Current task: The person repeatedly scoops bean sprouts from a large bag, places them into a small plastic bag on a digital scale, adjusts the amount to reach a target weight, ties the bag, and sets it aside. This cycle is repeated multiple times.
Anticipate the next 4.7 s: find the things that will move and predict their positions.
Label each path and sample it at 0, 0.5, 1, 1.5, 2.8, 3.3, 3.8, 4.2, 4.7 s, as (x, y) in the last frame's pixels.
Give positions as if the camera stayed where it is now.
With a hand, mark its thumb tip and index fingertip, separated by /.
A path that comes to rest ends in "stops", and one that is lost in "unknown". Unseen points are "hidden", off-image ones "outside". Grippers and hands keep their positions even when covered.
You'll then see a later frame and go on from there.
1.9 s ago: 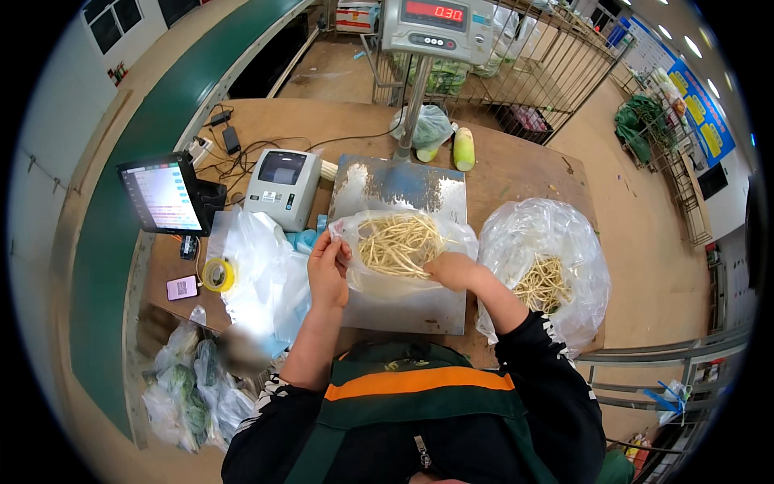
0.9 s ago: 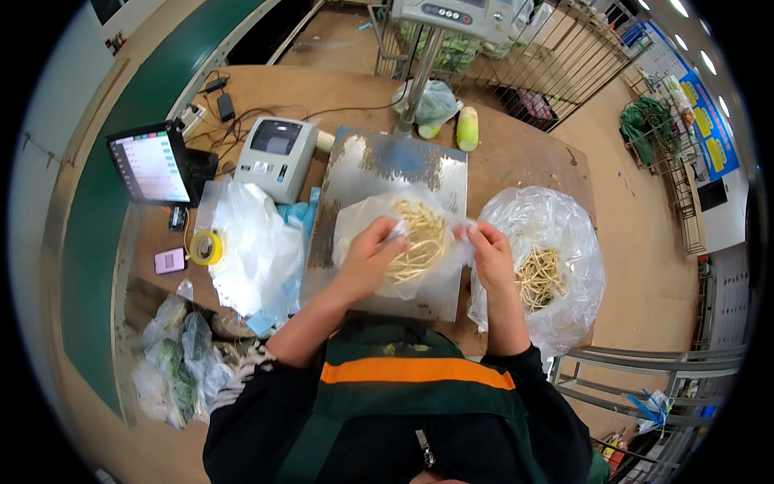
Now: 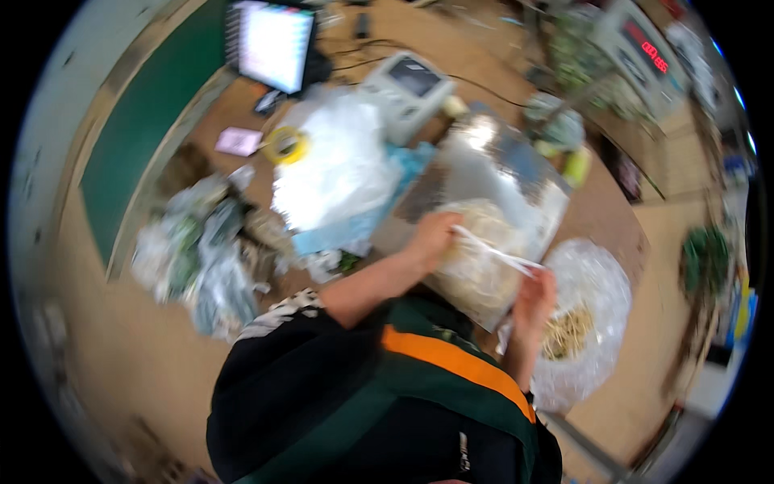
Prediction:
small plastic bag of sprouts: (479, 257) (415, 263) (362, 266) (208, 208) hidden hidden hidden hidden hidden
small translucent plastic bag: hidden hidden hidden hidden (473, 273) (501, 298) (495, 216) stops
large clear bag of sprouts: (578, 321) (578, 321) (578, 321) (578, 321) (578, 321) (578, 321) (578, 321) (578, 310) (565, 299)
large handful of bean sprouts: hidden hidden hidden hidden hidden hidden (564, 321) (559, 308) (598, 308)
left hand: (460, 217)/(465, 228) (452, 248)/(458, 255) (356, 286)/(353, 265) (245, 221)/(237, 218) (452, 318)/(453, 300) (504, 274)/(498, 270) (498, 223)/(523, 208) (557, 293)/(556, 290) (580, 244)/(577, 228)
right hand: (545, 274)/(540, 276) (476, 275)/(473, 279) (355, 319)/(348, 307) (375, 265)/(369, 246) (451, 303)/(469, 313) (548, 343)/(560, 345) (541, 334)/(579, 329) (559, 315)/(582, 307) (599, 328)/(605, 321)

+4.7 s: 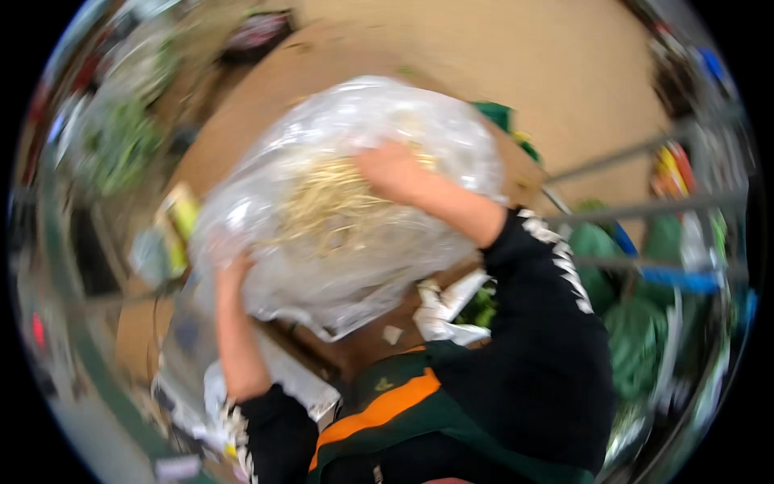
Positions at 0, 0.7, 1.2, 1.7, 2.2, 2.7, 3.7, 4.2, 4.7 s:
small translucent plastic bag: (218, 390) (218, 390) (218, 390) (218, 390) (218, 390) (218, 390) (233, 355) (236, 394) (225, 360)
large clear bag of sprouts: (348, 206) (364, 211) stops
large handful of bean sprouts: (339, 194) (361, 268) (254, 274) (160, 293) (154, 380) (272, 432) (265, 475) (244, 357) (215, 344)
left hand: (251, 241)/(239, 232) (412, 329)/(248, 181) (333, 284)/(289, 210) (107, 261)/(119, 225) (124, 376)/(118, 358) (255, 408)/(222, 376) (222, 384)/(220, 377) (266, 434)/(256, 430) (273, 439)/(268, 437)
right hand: (375, 179)/(364, 167) (375, 285)/(365, 236) (266, 313)/(202, 180) (335, 348)/(292, 316) (342, 363)/(331, 332) (326, 427)/(244, 340) (269, 452)/(248, 440) (243, 330)/(244, 327) (208, 344)/(200, 321)

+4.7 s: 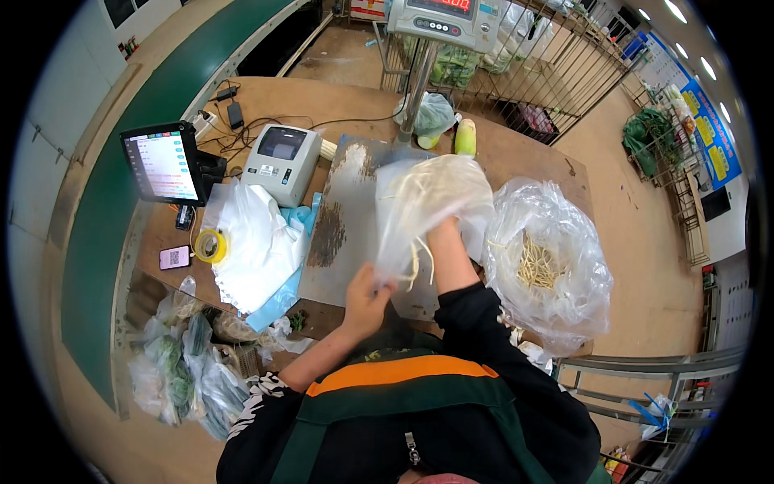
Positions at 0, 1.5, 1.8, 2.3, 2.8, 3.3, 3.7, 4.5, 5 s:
small translucent plastic bag: (429, 208) (404, 221) (386, 213) (390, 219) stops
large handful of bean sprouts: (438, 196) (420, 207) (399, 219) stops
small pinch of bean sprouts: hidden hidden hidden hidden (527, 255) (568, 254) (399, 237) hidden hidden
single bean sprout: hidden hidden hidden hidden hidden hidden (451, 338) (451, 338) (467, 314)
left hand: (378, 281)/(381, 275) (366, 276)/(365, 266) (360, 266)/(359, 250) (318, 300)/(310, 287) (331, 300)/(329, 293) (363, 267)/(340, 255) (357, 245)/(359, 238) (380, 360)/(389, 358) (360, 298)/(360, 292)
right hand: (408, 187)/(421, 175) (378, 248)/(368, 240) (354, 228)/(349, 219) (527, 261)/(535, 260) (520, 259)/(523, 262) (583, 261)/(582, 256) (405, 238)/(403, 235) (467, 261)/(471, 262) (455, 328)/(462, 331)

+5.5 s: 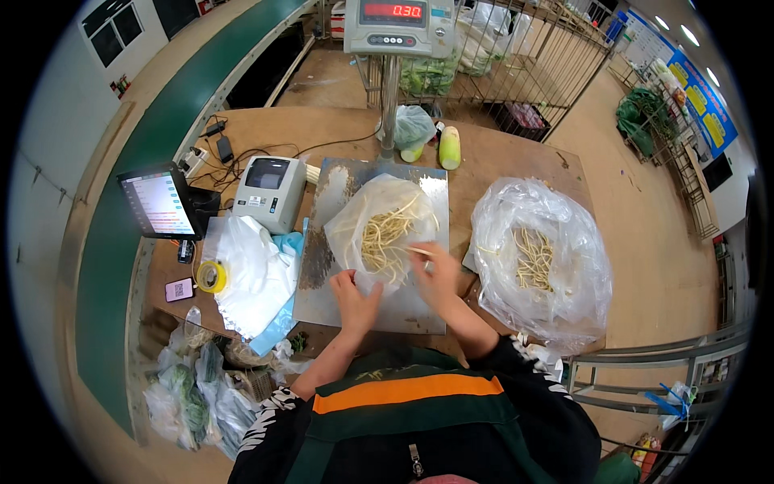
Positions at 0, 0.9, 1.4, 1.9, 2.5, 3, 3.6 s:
small translucent plastic bag: (383, 231) (394, 277) (400, 294) (398, 289) (394, 303) (341, 322) (242, 406)
large handful of bean sprouts: (387, 235) (400, 278) (414, 300) (395, 293) (389, 303) (337, 325) (244, 406)
left hand: (378, 285)/(353, 274) (328, 252)/(331, 228) (406, 305)/(413, 285) (400, 322)/(400, 290) (350, 294)/(359, 303) (317, 313)/(323, 314) (242, 424)/(243, 421)
right hand: (418, 261)/(422, 252) (464, 218)/(462, 212) (466, 297)/(467, 292) (408, 311)/(395, 296) (444, 300)/(437, 303) (381, 346)/(395, 342) (210, 456)/(198, 467)

